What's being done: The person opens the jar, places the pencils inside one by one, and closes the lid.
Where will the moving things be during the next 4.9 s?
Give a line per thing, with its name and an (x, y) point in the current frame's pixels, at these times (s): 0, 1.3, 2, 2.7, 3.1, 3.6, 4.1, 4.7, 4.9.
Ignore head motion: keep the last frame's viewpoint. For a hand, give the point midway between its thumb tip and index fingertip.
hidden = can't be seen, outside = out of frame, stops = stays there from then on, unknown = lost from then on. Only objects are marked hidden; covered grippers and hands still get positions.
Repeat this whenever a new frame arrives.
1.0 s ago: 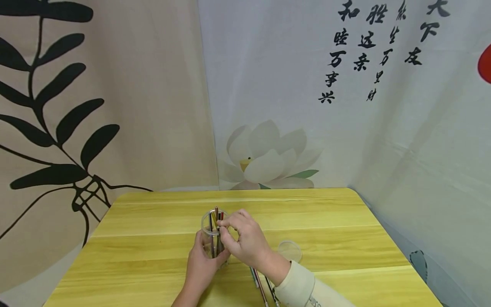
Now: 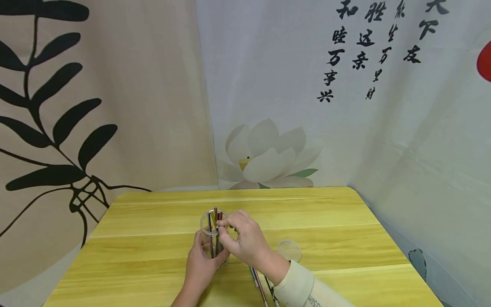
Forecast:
right hand: (216, 228) (217, 212) (215, 218) (214, 218) (214, 219) (214, 219) (222, 216) (257, 238) (254, 245)

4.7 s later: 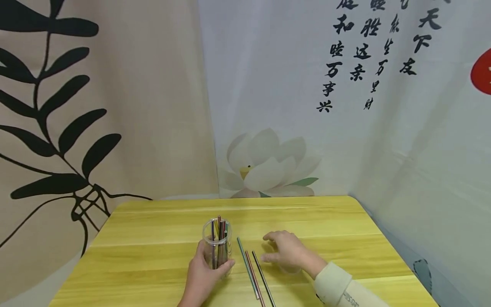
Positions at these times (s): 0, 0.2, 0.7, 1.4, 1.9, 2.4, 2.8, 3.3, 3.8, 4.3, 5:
dark green pencil: (264, 280) (264, 280) (265, 280) (249, 194) (223, 232) (220, 240) (219, 241) (217, 244) (216, 245) hidden hidden
right hand: (258, 247) (254, 254) (252, 251) (256, 175) (219, 217) (214, 227) (212, 227) (211, 232) (210, 232) (219, 223) (246, 237)

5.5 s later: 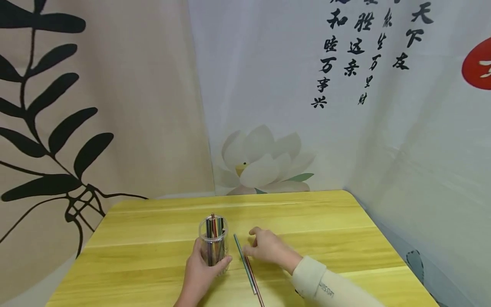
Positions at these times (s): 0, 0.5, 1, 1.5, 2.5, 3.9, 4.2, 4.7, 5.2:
red pencil: (254, 278) (258, 281) (259, 268) (227, 196) (217, 244) (218, 243) stops
right hand: (241, 242) (234, 257) (237, 236) (231, 178) (204, 229) (205, 231) (205, 230) (205, 229) (216, 216)

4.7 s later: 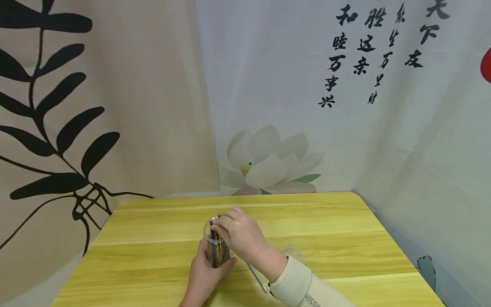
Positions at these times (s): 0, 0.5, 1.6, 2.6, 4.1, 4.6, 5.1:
red pencil: (219, 240) (220, 236) (221, 230) (220, 229) (220, 230) (220, 230) hidden
teal pencil: (255, 275) (255, 275) (255, 275) (255, 275) (252, 258) (225, 211) (212, 225)
right hand: (209, 225) (219, 213) (223, 221) (217, 210) (235, 232) (221, 190) (209, 212)

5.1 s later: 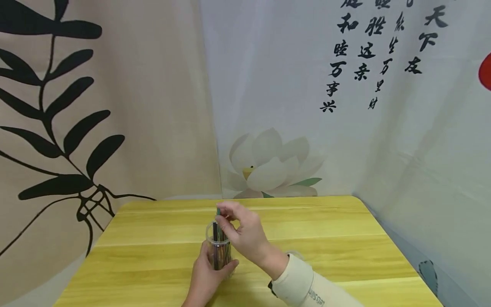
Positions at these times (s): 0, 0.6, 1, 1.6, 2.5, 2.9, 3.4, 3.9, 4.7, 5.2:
round clear lid: (293, 258) (293, 258) (293, 258) (293, 258) (293, 258) (293, 258) (293, 258) (293, 258) (295, 263) (282, 233)
teal pencil: (219, 223) (217, 242) (216, 244) (217, 242) hidden hidden (219, 233) stops
right hand: (213, 213) (210, 231) (209, 232) (212, 233) (209, 237) (212, 229) (228, 229) (282, 240) (285, 263) (268, 232)

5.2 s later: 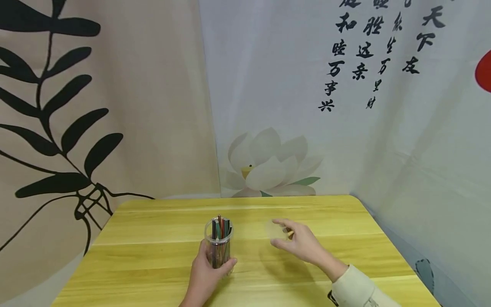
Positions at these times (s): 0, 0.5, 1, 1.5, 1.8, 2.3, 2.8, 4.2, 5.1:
clear plastic pencil jar: (219, 247) (218, 248) (219, 249) (217, 250) (214, 250) (228, 255) (233, 273) (236, 259) (237, 260)
round clear lid: (279, 232) (222, 223) (218, 228) (215, 229) (215, 230) (231, 233) (239, 248) (243, 243) (239, 238)
left hand: (222, 248) (220, 246) (221, 247) (220, 248) (214, 244) (232, 253) (241, 271) (238, 259) (241, 256)
right hand: (265, 230) (212, 223) (207, 231) (201, 229) (203, 231) (215, 237) (223, 253) (223, 244) (219, 243)

